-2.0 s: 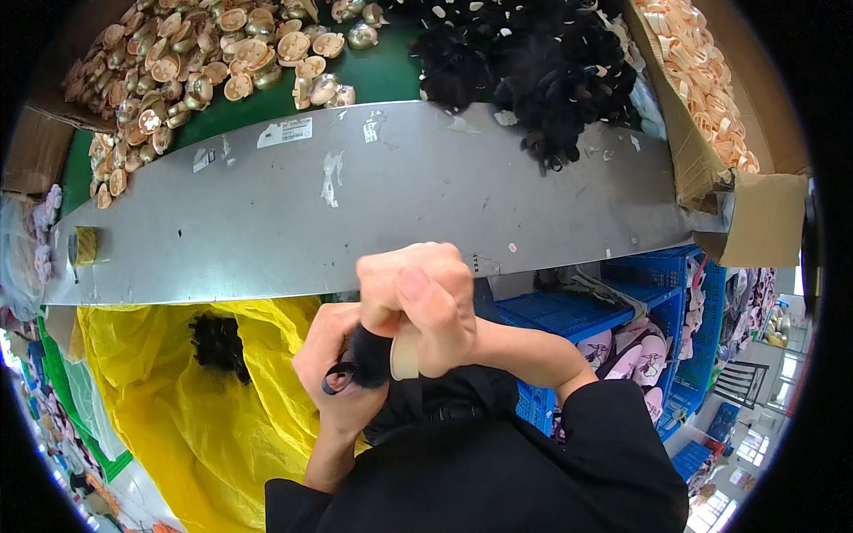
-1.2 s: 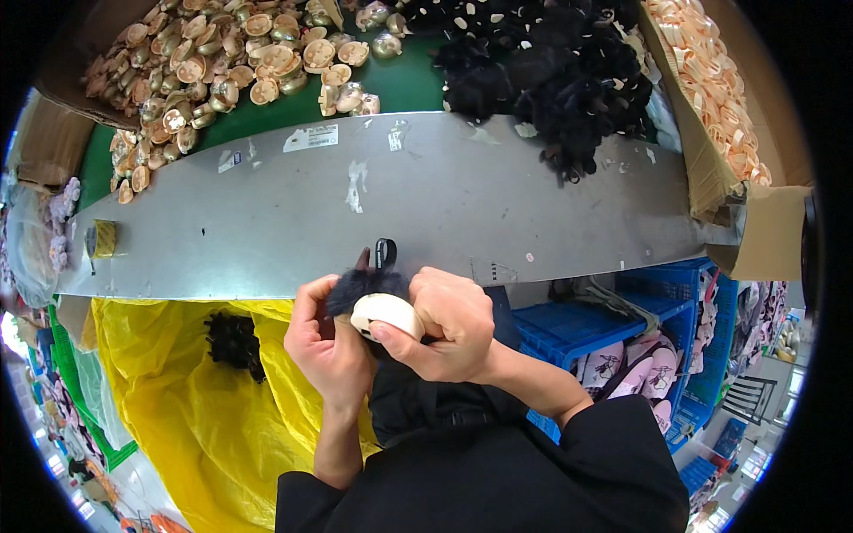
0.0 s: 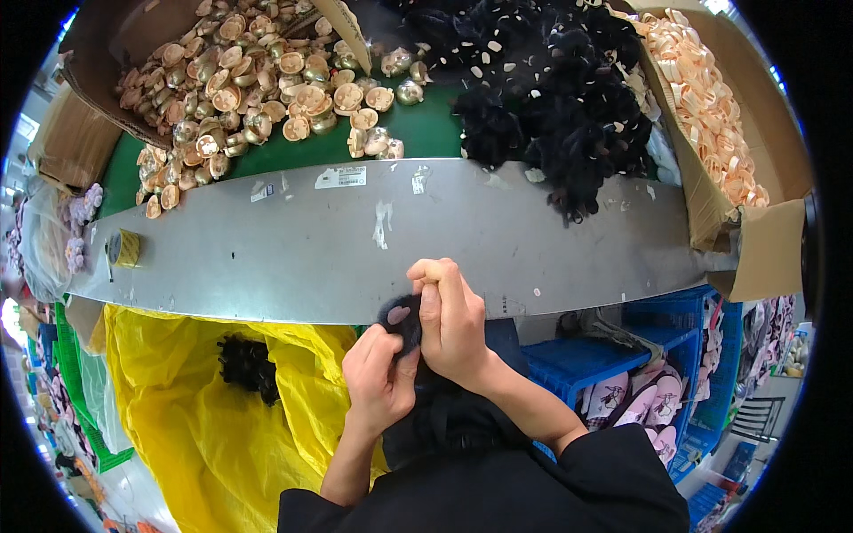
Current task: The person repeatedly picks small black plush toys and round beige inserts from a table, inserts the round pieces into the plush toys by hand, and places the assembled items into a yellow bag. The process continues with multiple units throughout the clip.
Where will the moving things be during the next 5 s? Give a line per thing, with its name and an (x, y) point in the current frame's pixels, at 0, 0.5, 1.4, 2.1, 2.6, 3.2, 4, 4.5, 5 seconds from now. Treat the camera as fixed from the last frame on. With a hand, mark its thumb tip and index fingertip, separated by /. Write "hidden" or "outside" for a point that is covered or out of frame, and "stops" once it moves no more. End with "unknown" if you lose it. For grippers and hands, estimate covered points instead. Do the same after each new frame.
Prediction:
black plush toy: (401, 324) (349, 329) hidden hidden hidden hidden hidden hidden hidden
gold and beige domed shell: (357, 143) (357, 143) (327, 155) (367, 135) (354, 304) (408, 335) (430, 335) (490, 295) (511, 287)
gold and beige domed shell: (376, 140) (376, 140) (313, 169) (389, 137) (329, 296) (351, 347) (365, 345) (321, 274) (318, 205)
left hand: (415, 343)/(403, 352) (356, 340)/(345, 352) (250, 397)/(257, 421) (320, 356)/(324, 377) (327, 307)/(336, 287) (369, 339)/(354, 321) (384, 332)/(371, 315) (299, 255)/(313, 241) (342, 228)/(296, 190)
right hand: (425, 283)/(419, 273) (347, 276)/(342, 267) (328, 144)/(338, 142) (394, 120)/(372, 128) (358, 290)/(350, 282) (428, 319)/(393, 324) (448, 319)/(420, 324) (507, 284)/(485, 276) (524, 259)/(512, 262)

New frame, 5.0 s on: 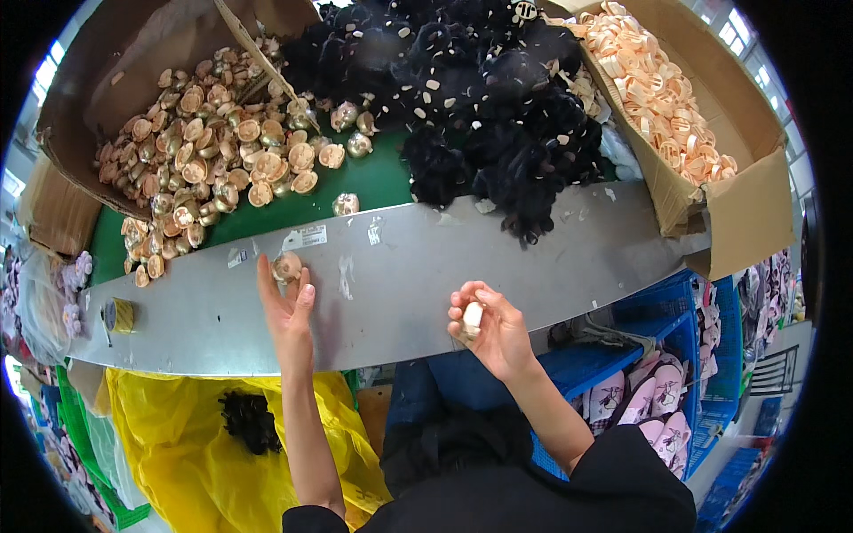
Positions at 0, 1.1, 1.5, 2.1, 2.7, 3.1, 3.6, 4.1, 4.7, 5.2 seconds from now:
gold and beige domed shell: (472, 318) hidden hidden hidden (438, 413) (437, 392) (437, 399) (423, 402) (410, 407) (399, 402)
gold and beige domed shell: (287, 266) (279, 241) stops
black plush toy: hidden (369, 363) (364, 371) (385, 361) (358, 380) (363, 398) (365, 405) (366, 408) (363, 405) (354, 400)
left hand: (310, 286)/(266, 255) (340, 363)/(311, 327) (359, 380)/(319, 347) (389, 434)/(373, 372) (371, 420)/(347, 348) (339, 379)/(349, 360) (341, 390)/(345, 363) (357, 396)/(361, 369) (345, 388)/(362, 371) (357, 388)/(357, 371)
right hand: (482, 290)/(470, 295) (391, 406)/(377, 405) (379, 383)/(379, 363) (386, 381)/(395, 377) (423, 360)/(409, 391) (422, 403)/(414, 367) (413, 412)/(409, 400) (402, 413)/(395, 390) (393, 417)/(386, 391) (376, 400)/(385, 372)

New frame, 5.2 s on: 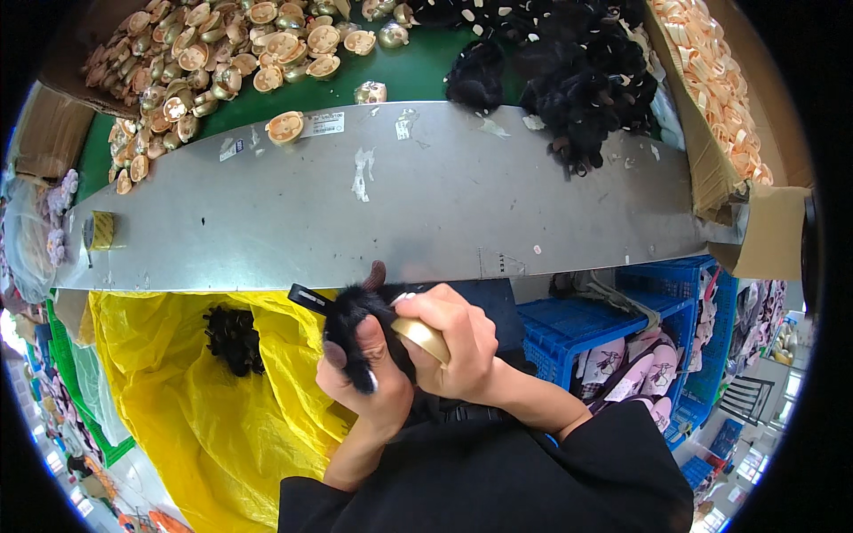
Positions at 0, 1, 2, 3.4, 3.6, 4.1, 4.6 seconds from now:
gold and beige domed shell: (421, 338) (424, 315) (387, 319) (353, 312) (376, 302) (352, 276) (340, 267)
black plush toy: (363, 330) (350, 322) (339, 317) (323, 315) (338, 318) (337, 322) (348, 333)
left hand: (368, 315)/(367, 292) (362, 313)/(355, 286) (345, 303)/(341, 295) (312, 308)/(339, 297) (327, 310)/(352, 297) (322, 321)/(327, 285) (289, 328)/(322, 280)
right hand: (392, 334)/(408, 298) (407, 308)/(397, 294) (366, 313)/(367, 290) (333, 349)/(334, 296) (346, 333)/(356, 285) (332, 302)/(328, 271) (309, 294)/(319, 278)

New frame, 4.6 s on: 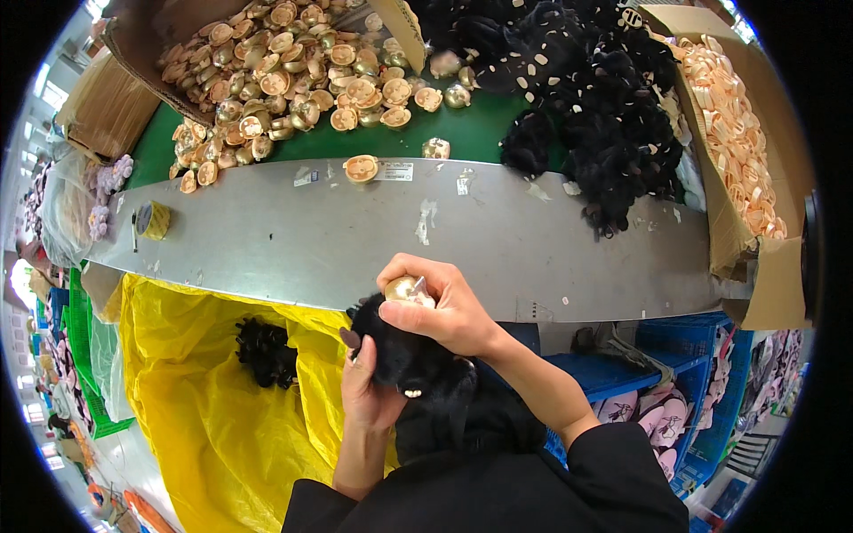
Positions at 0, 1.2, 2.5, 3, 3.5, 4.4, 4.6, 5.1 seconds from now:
gold and beige domed shell: (409, 293) (429, 296) (431, 316) (366, 344) (419, 358) hidden hidden hidden
black plush toy: (404, 350) (420, 355) (397, 334) (349, 352) (385, 361) (411, 408) (421, 412) (444, 407)
left hand: (351, 341)/(383, 305) (413, 377)/(414, 328) (407, 333)/(400, 321) (373, 347)/(355, 343) (406, 371)/(393, 357) (414, 401)/(401, 400) (419, 410)/(412, 405) (438, 412)/(436, 401)
right hand: (382, 311)/(389, 300) (405, 307)/(409, 297) (395, 333)/(417, 281) (363, 334)/(353, 305) (431, 371)/(405, 323) (428, 423)/(428, 410) (435, 440)/(438, 430) (447, 448)/(466, 416)

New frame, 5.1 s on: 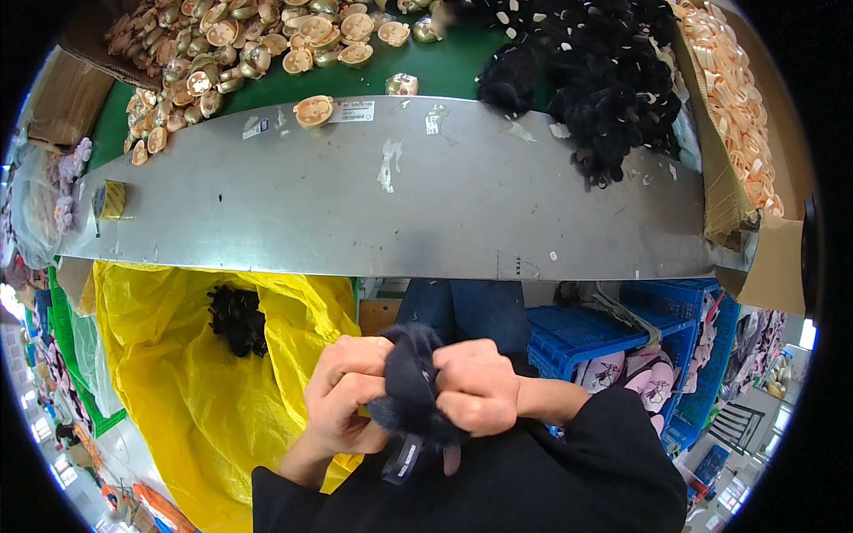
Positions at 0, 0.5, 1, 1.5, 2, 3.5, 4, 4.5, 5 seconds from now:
black plush toy: (413, 389) (373, 349) (421, 324) (418, 331) (411, 348) (421, 299) (389, 261) (395, 258) (402, 256)
left hand: (408, 393)/(402, 383) (404, 361)/(363, 341) (407, 330)/(386, 329) (401, 323)/(384, 338) (413, 363)/(429, 325) (399, 284)/(398, 279) (358, 269)/(348, 248) (368, 277)/(357, 252) (388, 257)/(382, 235)
right hand: (419, 436)/(439, 400) (384, 425)/(406, 356) (417, 317)/(424, 266) (415, 364)/(397, 299) (422, 366)/(377, 318) (675, 120)/(676, 115) (634, 44)/(653, 46) (643, 58)/(648, 59) (642, 89)/(648, 83)

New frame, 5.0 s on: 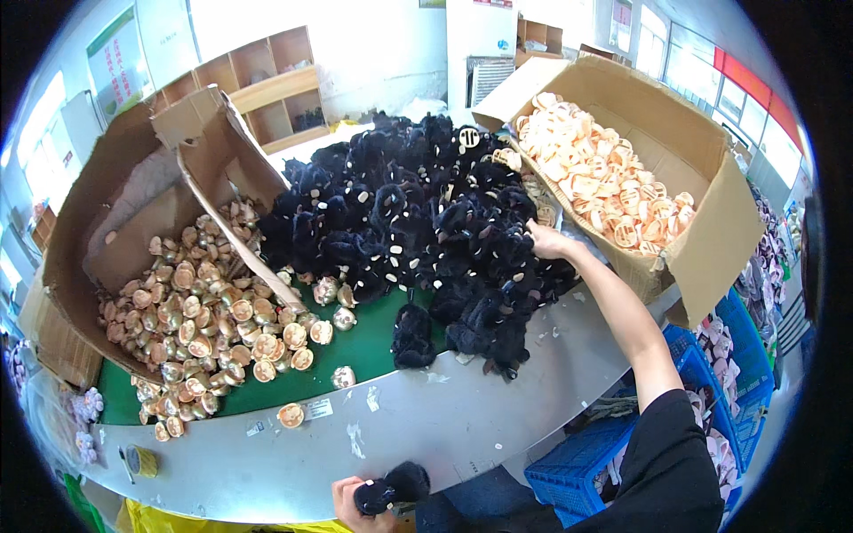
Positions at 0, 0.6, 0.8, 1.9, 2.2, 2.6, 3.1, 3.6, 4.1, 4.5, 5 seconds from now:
black plush toy: (389, 490) (387, 506) (371, 524) (353, 527) (359, 515) (357, 509) (366, 507) (355, 503) (341, 516) outside hidden
round beige slotted insert: hidden (425, 501) (389, 526) outside (386, 519) (382, 514) (378, 508) (369, 510) hidden hidden hidden
left hand: (380, 494)/(369, 483) (397, 502)/(390, 500) (390, 511)/(385, 513) (368, 518)/(346, 512) (363, 523)/(364, 507) (366, 519)/(370, 525) (382, 514)/(379, 522) (373, 507)/(365, 507) (350, 531)/(354, 532) outside outside
right hand: (524, 242)/(527, 230) (414, 492)/(407, 478) (376, 529)/(368, 511) outside/(352, 516) (364, 524)/(359, 509) (356, 509)/(358, 500) (378, 489)/(373, 501) (362, 488)/(347, 489) (325, 485)/(327, 484) outside/(297, 524) (290, 410)/(275, 400)

